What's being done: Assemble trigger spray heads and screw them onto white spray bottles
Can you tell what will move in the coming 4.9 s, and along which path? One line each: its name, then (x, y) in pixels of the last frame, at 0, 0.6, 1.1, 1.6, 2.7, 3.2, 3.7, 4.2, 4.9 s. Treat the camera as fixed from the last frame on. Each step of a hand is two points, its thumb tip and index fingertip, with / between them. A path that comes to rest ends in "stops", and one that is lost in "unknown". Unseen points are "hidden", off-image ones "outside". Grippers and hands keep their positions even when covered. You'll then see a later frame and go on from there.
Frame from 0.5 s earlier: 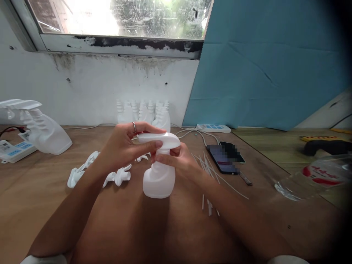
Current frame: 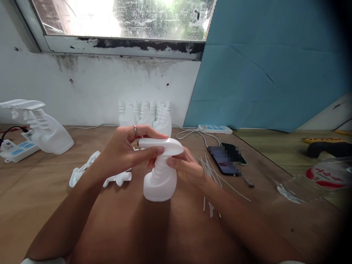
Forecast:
white spray bottle with trigger head: (161, 175) (163, 177) (169, 175) (78, 124) (58, 131) stops
white trigger spray head: (123, 177) (123, 177) (123, 177) (123, 177) (123, 177) (123, 177) (136, 174) (153, 189) (150, 189)
small white ring gasket: hidden hidden hidden (182, 167) (182, 167) (182, 167) (179, 172) (172, 178) (156, 191)
left hand: (165, 150)/(168, 140) (162, 149)/(167, 139) (154, 188)/(155, 164) (86, 143)/(75, 139) (71, 142)/(53, 146) (116, 161)/(115, 160) (138, 182)/(143, 175) (155, 200)/(158, 183) (159, 202)/(156, 189)
right hand: (163, 162)/(158, 152) (155, 168)/(154, 161) (164, 156)/(151, 148) (191, 149)/(188, 136) (196, 158)/(192, 158) (188, 168)/(180, 167) (182, 173)/(180, 173) (176, 176)/(173, 176) (163, 196)/(157, 195)

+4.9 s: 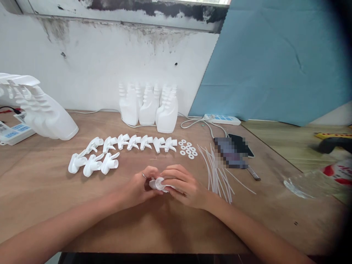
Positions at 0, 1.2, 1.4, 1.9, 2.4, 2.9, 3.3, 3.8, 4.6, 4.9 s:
thin white dip tube: hidden hidden hidden hidden hidden (166, 152) (185, 127) (173, 131) (178, 128) (176, 130)
left hand: (162, 193)/(159, 179) (161, 191)/(157, 181) (161, 191)/(155, 183) (159, 187)/(159, 172) (161, 187)/(164, 180) (160, 187)/(162, 180) (161, 188)/(160, 181) (161, 188)/(157, 184) stops
right hand: (168, 187)/(162, 186) (168, 191)/(154, 180) (168, 192)/(152, 182) (201, 154)/(197, 154) unknown

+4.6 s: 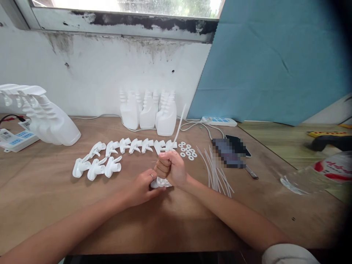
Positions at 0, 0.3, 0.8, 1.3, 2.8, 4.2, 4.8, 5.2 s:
white trigger spray head: (161, 183) (160, 184) (159, 185) (158, 185) (237, 130) hidden (291, 131) (210, 115)
white plastic bottle: (166, 117) (166, 117) (166, 117) (166, 117) (168, 118) (140, 126) (140, 128) (162, 151)
thin white dip tube: (178, 131) (176, 133) (176, 136) (170, 140) (212, 104) hidden (210, 130) (193, 130)
left hand: (164, 188)/(159, 186) (165, 189)/(159, 187) (166, 189)/(161, 188) (165, 190)/(165, 188) (166, 126)/(160, 116) (126, 134)/(126, 124) (127, 137)/(127, 127) (153, 158)/(151, 146)
right hand: (159, 157)/(172, 165) (159, 157)/(172, 166) (158, 161)/(171, 169) (155, 166)/(168, 175) (231, 132)/(241, 128) unknown

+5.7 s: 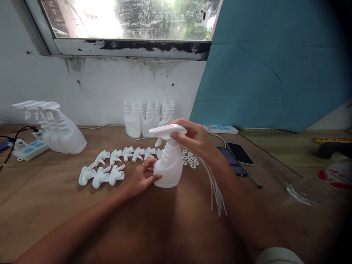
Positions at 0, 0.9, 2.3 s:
left hand: (161, 175)/(158, 162) (165, 183)/(162, 166) (164, 183)/(163, 167)

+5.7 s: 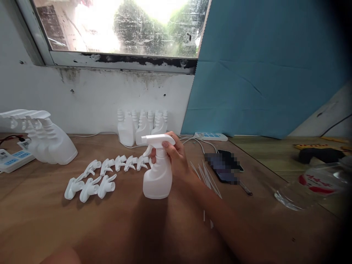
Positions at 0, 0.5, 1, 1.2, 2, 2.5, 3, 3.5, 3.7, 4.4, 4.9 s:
right hand: (163, 141)/(162, 143) (162, 141)/(163, 143) (163, 141)/(163, 144) (162, 141)/(163, 146) (158, 154)/(157, 142) (157, 157)/(155, 146) (158, 155)/(155, 144) (155, 155)/(156, 145) (155, 155)/(156, 145) (160, 155)/(154, 149) (160, 156)/(154, 150)

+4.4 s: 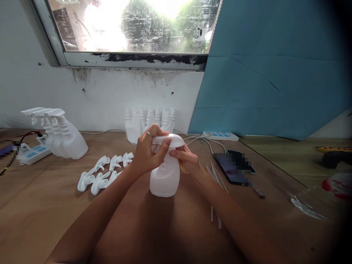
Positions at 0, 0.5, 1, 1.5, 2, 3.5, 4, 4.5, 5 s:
white trigger spray head: (169, 141) (170, 141) (170, 141) (171, 142) (168, 143) (71, 114) stops
white plastic bottle: (165, 176) (165, 176) (165, 176) (166, 176) (165, 176) (86, 141) stops
left hand: (172, 140)/(167, 141) (173, 140)/(166, 141) (174, 141)/(166, 139) (173, 141)/(167, 140) (157, 154)/(152, 140) (91, 151)/(78, 154) (89, 153)/(76, 159) (84, 156)/(76, 164) (114, 178)/(108, 169)
right hand: (169, 152)/(163, 147) (169, 153)/(163, 148) (165, 153)/(162, 145) (169, 154)/(165, 152) (164, 156)/(156, 147) (199, 162)/(196, 162) (202, 168)/(196, 167) stops

